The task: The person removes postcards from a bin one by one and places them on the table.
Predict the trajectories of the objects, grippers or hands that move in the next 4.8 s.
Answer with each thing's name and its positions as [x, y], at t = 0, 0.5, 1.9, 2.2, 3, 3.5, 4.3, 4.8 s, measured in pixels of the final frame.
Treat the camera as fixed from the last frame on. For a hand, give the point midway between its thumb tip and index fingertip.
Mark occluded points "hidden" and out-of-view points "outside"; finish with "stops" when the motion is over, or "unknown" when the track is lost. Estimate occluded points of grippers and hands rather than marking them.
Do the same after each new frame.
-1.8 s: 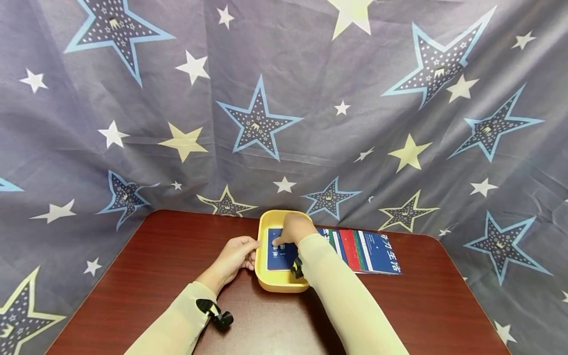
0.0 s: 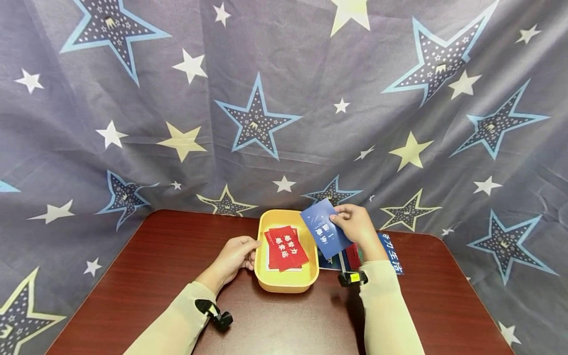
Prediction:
blue postcard with white text: [327, 229] [356, 225] [385, 253] [382, 253] [385, 258] stops
right hand: [324, 213] [353, 211] [387, 245] [386, 246] [374, 225] [324, 214] [276, 234] [280, 234]

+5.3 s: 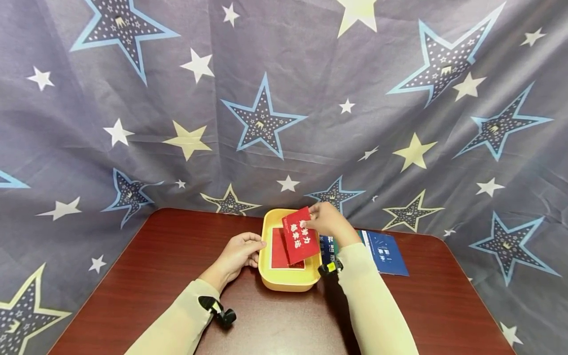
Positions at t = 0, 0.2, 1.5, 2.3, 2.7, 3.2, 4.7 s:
red postcard with large white characters: [301, 236] [316, 234] [390, 241] [391, 251] [390, 252] [390, 253] [393, 257]
right hand: [299, 218] [315, 217] [389, 225] [392, 244] [391, 245] [391, 243] [284, 222]

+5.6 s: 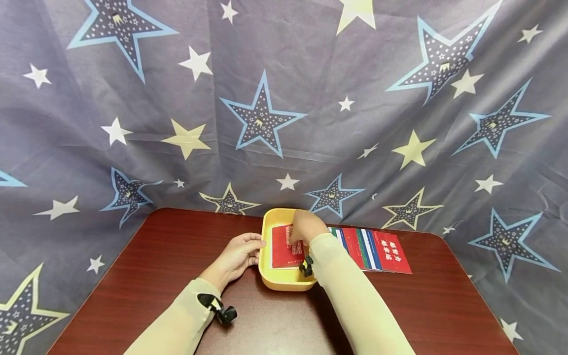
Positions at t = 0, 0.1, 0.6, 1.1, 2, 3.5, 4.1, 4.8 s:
red postcard with small gold text: [288, 247] [289, 244] [308, 223] [334, 221] [395, 236] [397, 250] stops
right hand: [285, 236] [288, 231] [308, 210] [334, 207] [399, 220] [397, 246] [368, 219] [321, 213]

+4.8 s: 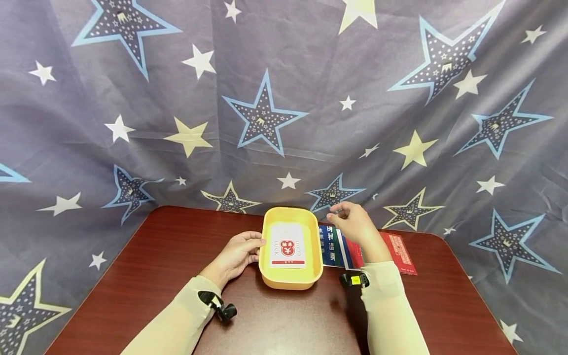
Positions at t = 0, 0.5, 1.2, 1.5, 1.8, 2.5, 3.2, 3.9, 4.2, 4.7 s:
white postcard with red emblem: [288, 247] [288, 247] [286, 248] [285, 247] [288, 241] [323, 222] [377, 224] [403, 247] [400, 250] [398, 252]
right hand: [322, 213] [298, 216] [279, 238] [283, 237] [289, 227] [323, 214] [376, 212] [404, 235] [400, 242] [399, 248]

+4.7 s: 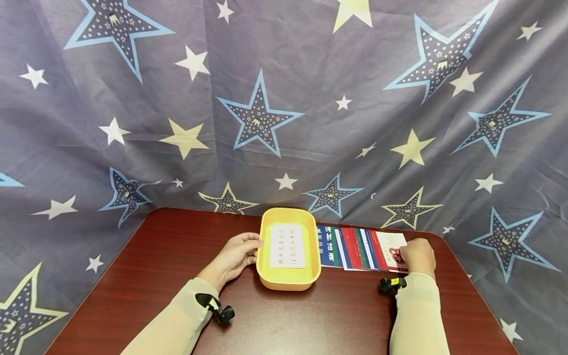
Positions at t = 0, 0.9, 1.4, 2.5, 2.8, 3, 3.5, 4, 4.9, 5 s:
white postcard with orange text: [288, 247] [288, 247] [288, 247] [288, 247] [279, 248] [280, 248] [286, 241] [306, 225] [374, 228] [385, 232]
right hand: [397, 248] [358, 214] [332, 211] [276, 234] [277, 240] [278, 239] [286, 221] [308, 212] [376, 215] [387, 218]

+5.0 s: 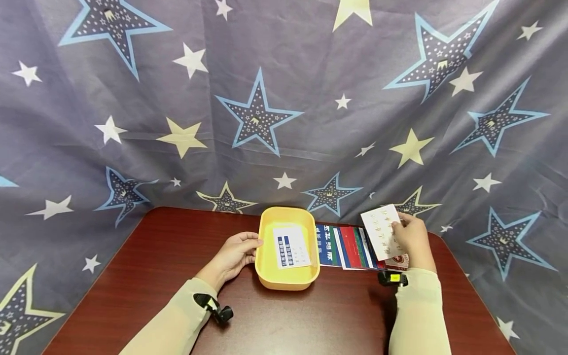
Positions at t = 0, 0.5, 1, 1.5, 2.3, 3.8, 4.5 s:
white postcard with orange text: [384, 232] [402, 246] [396, 252] stops
white postcard with blue text blocks: [292, 247] [292, 247] [292, 247] [292, 247] [292, 247] [285, 246] [331, 225]
right hand: [386, 217] [406, 233] [401, 248] [391, 230] [312, 213] [285, 229] [333, 210]

